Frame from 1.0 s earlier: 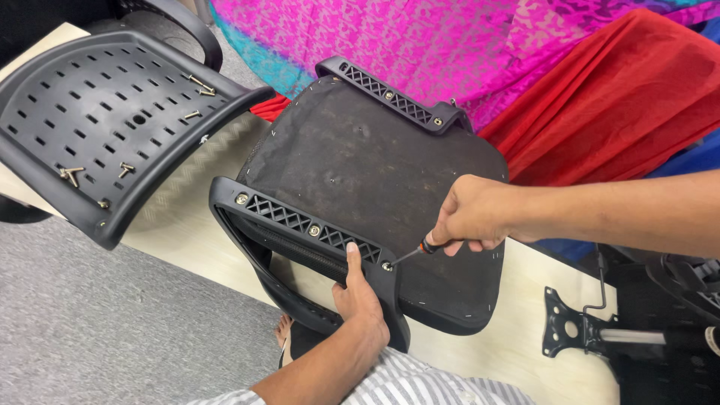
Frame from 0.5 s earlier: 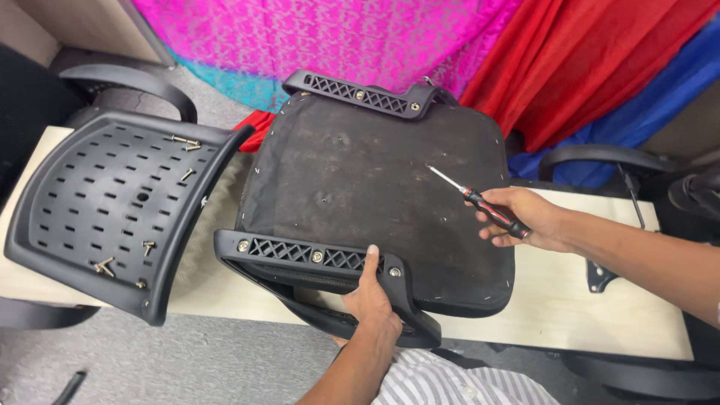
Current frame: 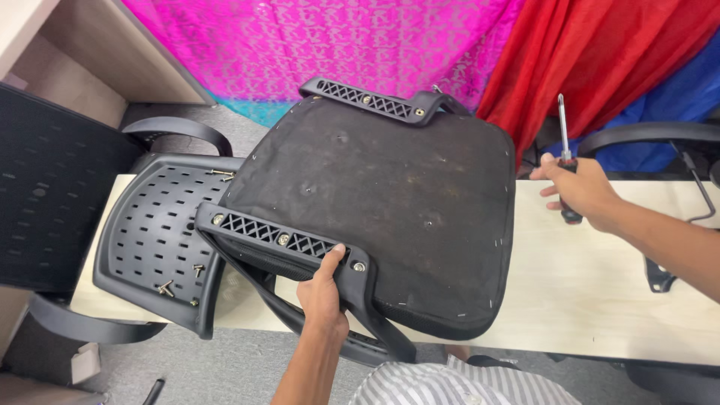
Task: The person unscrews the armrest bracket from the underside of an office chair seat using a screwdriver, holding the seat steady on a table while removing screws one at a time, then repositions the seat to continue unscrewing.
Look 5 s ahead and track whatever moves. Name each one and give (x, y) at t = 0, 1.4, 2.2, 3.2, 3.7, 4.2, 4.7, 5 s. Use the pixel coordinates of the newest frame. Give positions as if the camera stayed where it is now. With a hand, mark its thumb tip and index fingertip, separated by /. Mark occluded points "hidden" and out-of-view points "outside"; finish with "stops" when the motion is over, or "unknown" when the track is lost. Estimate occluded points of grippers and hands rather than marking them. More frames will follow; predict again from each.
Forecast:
black chair seat with armrests: (374, 211) (437, 188) (434, 222) (416, 228) (415, 222) (416, 206) (409, 204) (400, 205)
screwdriver with black and red handle: (567, 161) (517, 87) (601, 231) (556, 256) (560, 270) (547, 262) (550, 266) (527, 294)
left hand: (340, 249)/(339, 256) (320, 212)/(316, 208) (356, 163)/(335, 155) (316, 200)/(242, 208) (302, 233)/(304, 267) (310, 187)/(302, 228) (311, 183)/(296, 220) (303, 175)/(283, 208)
right hand: (543, 156)/(539, 175) (500, 85)/(495, 95) (588, 207)/(581, 220) (551, 234)/(542, 248) (555, 252)/(542, 253) (548, 234)/(531, 238) (539, 248)/(525, 249) (522, 276)/(502, 270)

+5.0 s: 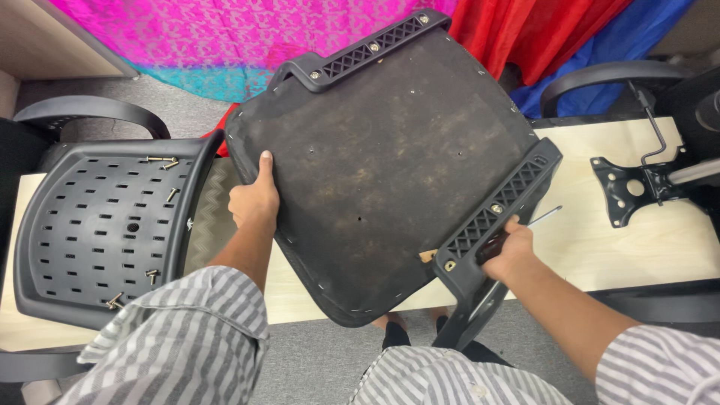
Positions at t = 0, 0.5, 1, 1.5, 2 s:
black chair seat with armrests: (382, 169) (379, 175) (371, 175) (369, 166) (369, 153)
screwdriver with black and red handle: (518, 232) (530, 227) (522, 141) (506, 140) (505, 137)
left hand: (269, 155)/(252, 195) (266, 180)/(251, 207) (266, 212)/(267, 249) (258, 195)/(261, 235) (253, 176)/(251, 217)
right hand: (510, 216)/(491, 214) (519, 213)/(509, 219) (506, 140)/(519, 161) (487, 141)/(499, 147) (487, 138)/(510, 146)

